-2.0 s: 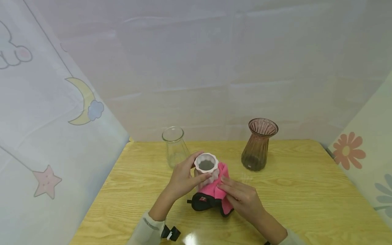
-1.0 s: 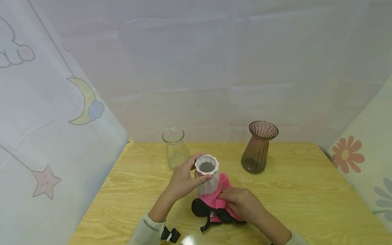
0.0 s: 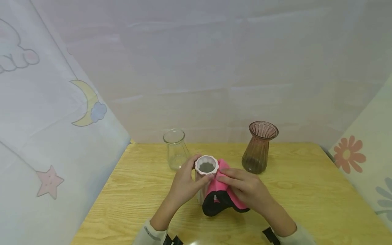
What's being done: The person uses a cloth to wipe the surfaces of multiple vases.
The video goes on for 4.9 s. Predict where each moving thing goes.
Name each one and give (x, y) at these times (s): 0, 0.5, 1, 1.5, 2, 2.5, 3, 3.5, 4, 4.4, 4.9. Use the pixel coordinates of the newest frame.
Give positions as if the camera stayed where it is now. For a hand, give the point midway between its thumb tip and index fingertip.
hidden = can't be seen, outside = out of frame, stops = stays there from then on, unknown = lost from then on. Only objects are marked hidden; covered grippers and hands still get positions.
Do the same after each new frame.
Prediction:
pink and black cloth: (221, 191) (217, 197) (217, 206) (220, 191) (214, 191) (212, 199) (216, 206) (216, 189) (212, 189) (211, 192) (211, 198)
right hand: (226, 182) (223, 187) (221, 199) (228, 184) (222, 182) (220, 192) (221, 199) (223, 182) (219, 186) (220, 192) (218, 196)

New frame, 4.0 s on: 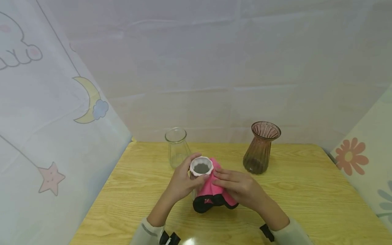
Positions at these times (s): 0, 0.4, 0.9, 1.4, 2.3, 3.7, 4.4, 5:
white ribbed vase: (201, 180) (201, 180) (200, 179) (202, 169) stops
pink and black cloth: (214, 189) (213, 191) (212, 198) (215, 190) (215, 177) (219, 175) (217, 179) (217, 185)
left hand: (209, 166) (208, 167) (207, 166) (209, 155) (210, 153) (208, 150) stops
right hand: (221, 185) (221, 192) (219, 196) (224, 185) (222, 168) (227, 167) (223, 172) (223, 181)

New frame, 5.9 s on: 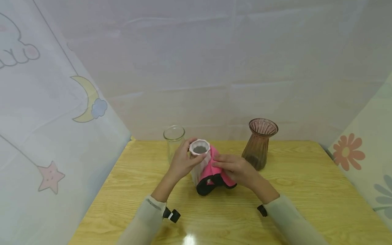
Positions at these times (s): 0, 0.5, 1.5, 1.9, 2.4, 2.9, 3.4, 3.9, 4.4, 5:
pink and black cloth: (214, 172) (213, 180) (212, 171) (212, 177) (214, 181) (212, 171) (212, 174) (212, 180) (213, 169) (211, 170)
right hand: (221, 167) (221, 175) (218, 164) (218, 172) (219, 171) (218, 162) (218, 168) (219, 176) (219, 161) (218, 163)

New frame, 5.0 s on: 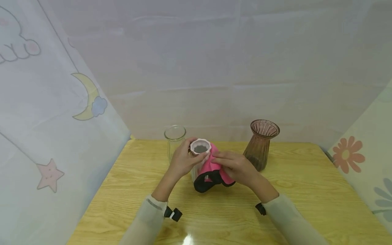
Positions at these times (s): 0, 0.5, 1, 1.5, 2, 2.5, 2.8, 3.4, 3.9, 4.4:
pink and black cloth: (213, 170) (212, 175) (213, 182) (215, 169) (213, 171) (212, 179) (215, 178) (213, 167) (213, 170) (214, 177)
right hand: (220, 163) (220, 170) (221, 176) (221, 161) (220, 166) (219, 177) (221, 171) (218, 159) (221, 164) (221, 173)

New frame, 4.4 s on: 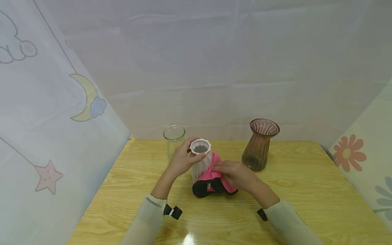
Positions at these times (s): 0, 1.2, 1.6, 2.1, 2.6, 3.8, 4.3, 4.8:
pink and black cloth: (214, 178) (214, 169) (212, 174) (212, 179) (213, 170) (214, 179) (212, 170) (212, 174)
right hand: (221, 173) (220, 162) (220, 169) (220, 175) (220, 163) (220, 171) (219, 162) (219, 169)

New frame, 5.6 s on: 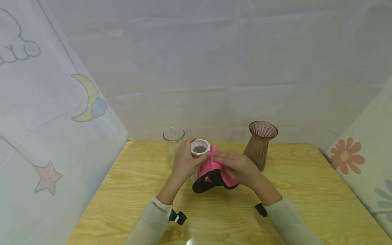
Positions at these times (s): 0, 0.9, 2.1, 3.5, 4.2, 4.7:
pink and black cloth: (213, 171) (213, 178) (213, 171) (215, 170) (212, 173) (211, 180)
right hand: (221, 163) (220, 174) (220, 164) (222, 163) (220, 167) (220, 177)

